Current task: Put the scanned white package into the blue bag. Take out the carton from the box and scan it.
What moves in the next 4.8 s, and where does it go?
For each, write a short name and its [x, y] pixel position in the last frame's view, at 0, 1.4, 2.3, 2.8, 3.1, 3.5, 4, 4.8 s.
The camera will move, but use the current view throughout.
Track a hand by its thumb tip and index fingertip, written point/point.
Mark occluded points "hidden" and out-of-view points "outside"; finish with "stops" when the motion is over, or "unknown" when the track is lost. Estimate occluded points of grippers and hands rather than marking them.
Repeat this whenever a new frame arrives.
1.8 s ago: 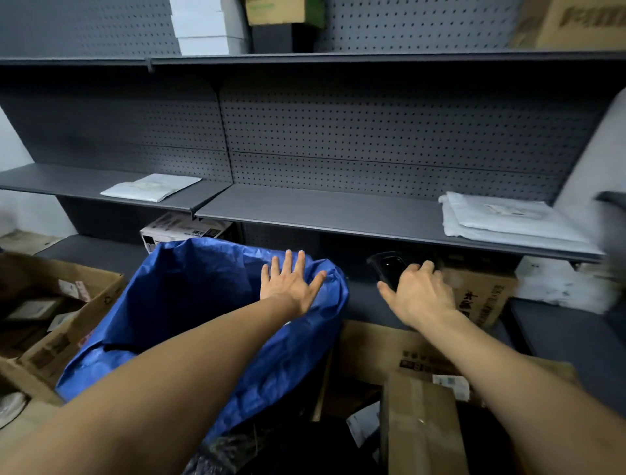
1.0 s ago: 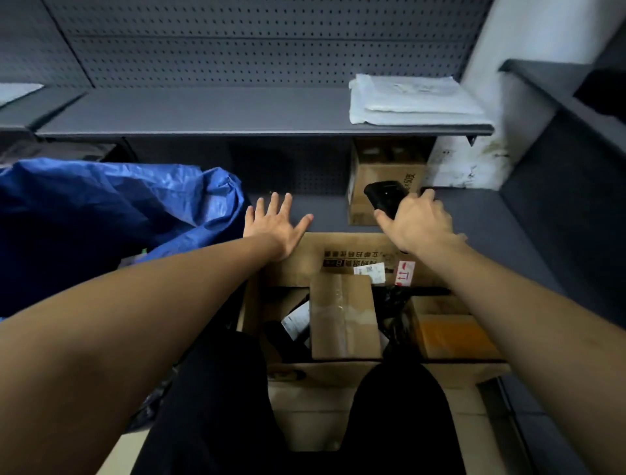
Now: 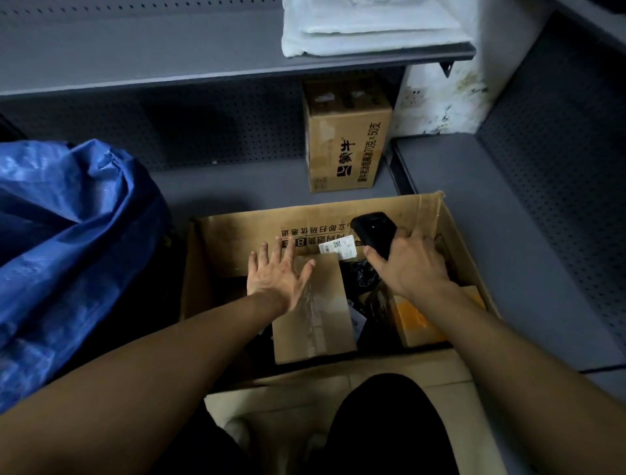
black handheld scanner: [376, 233] [367, 244] [350, 247] [349, 249] [346, 250] [342, 249] [343, 243] [359, 239]
small brown taped carton: [315, 311] [304, 303] [257, 306] [250, 309] [250, 309] [250, 310] [258, 295] [300, 285]
left hand: [311, 260]/[289, 233] [360, 319]/[334, 274] [279, 318]/[282, 278] [315, 332]/[296, 287] [305, 334]/[292, 290] [301, 334]/[292, 291] [322, 324]/[298, 274] [342, 325]/[313, 267]
right hand: [367, 243]/[402, 232] [357, 251]/[387, 245] [342, 254]/[371, 246] [341, 256]/[371, 248] [338, 257]/[367, 249] [334, 256]/[362, 247] [335, 250]/[364, 240] [349, 247]/[381, 240]

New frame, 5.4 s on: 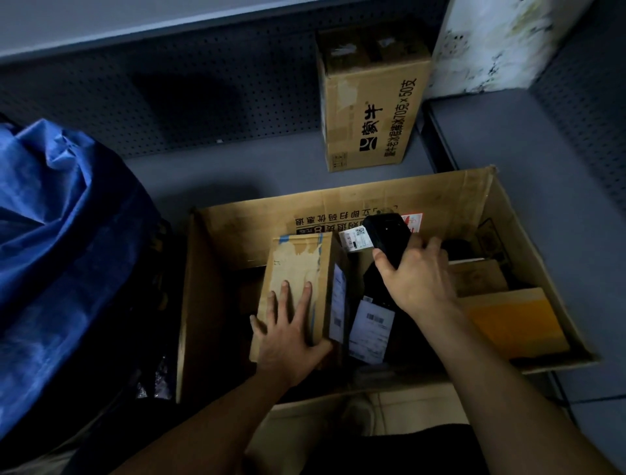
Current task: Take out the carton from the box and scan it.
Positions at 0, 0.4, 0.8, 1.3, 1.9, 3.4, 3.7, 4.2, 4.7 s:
black handheld scanner: [388, 236] [387, 238] [385, 240] [384, 242] [376, 243] [371, 244] [371, 245] [371, 245] [348, 249]
small brown taped carton: [301, 294] [302, 299] [327, 314] [326, 312] [311, 299] [310, 294] [307, 291] [306, 283] [306, 293]
left hand: [336, 340]/[305, 283] [304, 320]/[268, 279] [304, 319]/[277, 281] [301, 330]/[278, 317] [281, 311]/[265, 305] [286, 304]/[291, 322] [287, 308]/[268, 331] [287, 318]/[271, 329] [285, 330]/[268, 342]
right hand: [378, 248]/[417, 236] [377, 249]/[415, 237] [376, 250]/[412, 240] [374, 252]/[410, 239] [367, 254]/[401, 240] [362, 255]/[396, 244] [363, 255]/[395, 243] [362, 256]/[394, 246] [340, 266]/[375, 239]

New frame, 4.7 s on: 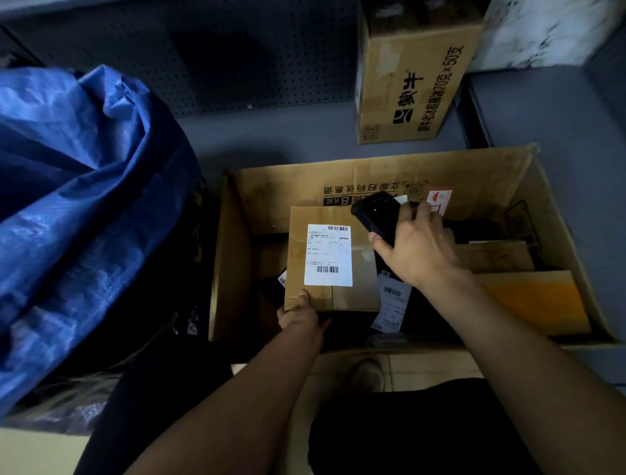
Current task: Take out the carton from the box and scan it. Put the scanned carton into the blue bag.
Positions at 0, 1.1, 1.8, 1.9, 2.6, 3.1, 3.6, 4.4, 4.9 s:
black handheld scanner: [379, 215] [434, 168] [462, 241] [468, 243] hidden hidden hidden hidden outside
small brown taped carton: [332, 259] [329, 182] [331, 125] [329, 123] [279, 0] outside outside outside outside
left hand: [310, 291]/[292, 302] [252, 232]/[229, 222] [231, 147]/[189, 123] [227, 146]/[184, 122] [69, 31]/[84, 82] unknown
right hand: [371, 231]/[407, 208] [412, 195]/[471, 185] [450, 293]/[514, 223] [451, 299]/[521, 222] unknown

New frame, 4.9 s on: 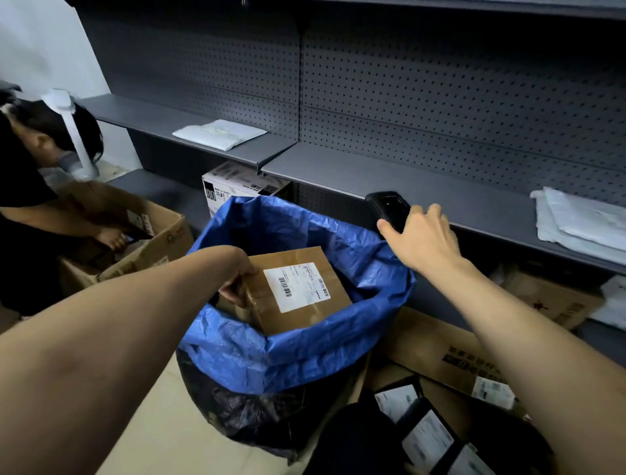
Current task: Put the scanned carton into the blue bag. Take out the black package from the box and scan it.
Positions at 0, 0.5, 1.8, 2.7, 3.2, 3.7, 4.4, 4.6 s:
black handheld scanner: [390, 210] [375, 228] [482, 262] [604, 353] [565, 393] [526, 407] [527, 424] [525, 425]
small brown taped carton: [291, 291] [282, 305] [268, 285] [268, 285] [268, 285] hidden hidden hidden
left hand: [258, 272]/[240, 284] [249, 286]/[245, 291] [378, 258]/[371, 238] [500, 335]/[489, 308] [482, 381]/[473, 356] [455, 406]/[444, 380] [431, 423]/[465, 422] [428, 423]/[462, 436]
right hand: [381, 220]/[418, 216] [369, 236]/[401, 234] [475, 272]/[513, 273] [600, 361]/outside [560, 401]/[588, 408] [524, 413]/[545, 411] [525, 428]/[544, 425] [522, 429]/[540, 426]

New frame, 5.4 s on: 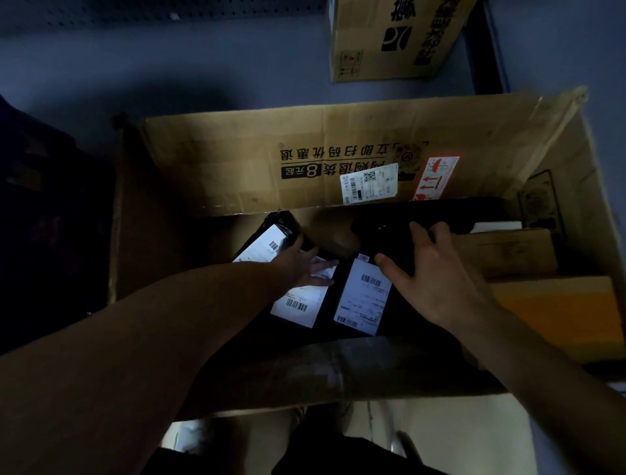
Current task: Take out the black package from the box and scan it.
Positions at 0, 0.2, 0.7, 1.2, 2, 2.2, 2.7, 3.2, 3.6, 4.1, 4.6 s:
black handheld scanner: [386, 237] [382, 241] [377, 243] [373, 242] [369, 245] [368, 245] [373, 234] [391, 231] [389, 243] [387, 247] [382, 249]
black box package with white label: [305, 294] [303, 293] [301, 291] [301, 292] [295, 286] [294, 284] [289, 279] [304, 282] [310, 280] stops
left hand: [283, 278]/[334, 275] [275, 265]/[321, 275] [276, 280]/[332, 270] [278, 272]/[336, 276] unknown
right hand: [378, 253]/[412, 220] [373, 257]/[405, 226] [370, 259]/[402, 228] [367, 258]/[398, 230] [362, 260]/[393, 231] [362, 259]/[392, 232] [365, 252]/[401, 223] [382, 251]/[418, 219] [383, 256]/[415, 228] [380, 260]/[410, 231] [375, 262]/[405, 234]

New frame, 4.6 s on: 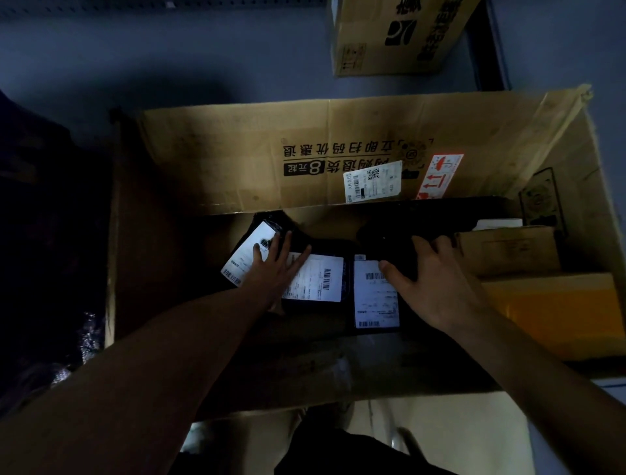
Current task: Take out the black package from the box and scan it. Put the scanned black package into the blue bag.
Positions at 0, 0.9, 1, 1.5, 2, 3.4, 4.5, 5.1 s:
black handheld scanner: [388, 247] [419, 226] [436, 219] hidden hidden hidden hidden hidden
black box package with white label: [314, 277] [290, 261] [289, 254] [220, 196] hidden hidden hidden hidden
left hand: [287, 317]/[305, 241] [264, 324]/[270, 218] [259, 324]/[263, 209] [202, 328]/[107, 52] unknown
right hand: [383, 260]/[411, 232] [411, 248]/[446, 209] [433, 244]/[471, 199] unknown

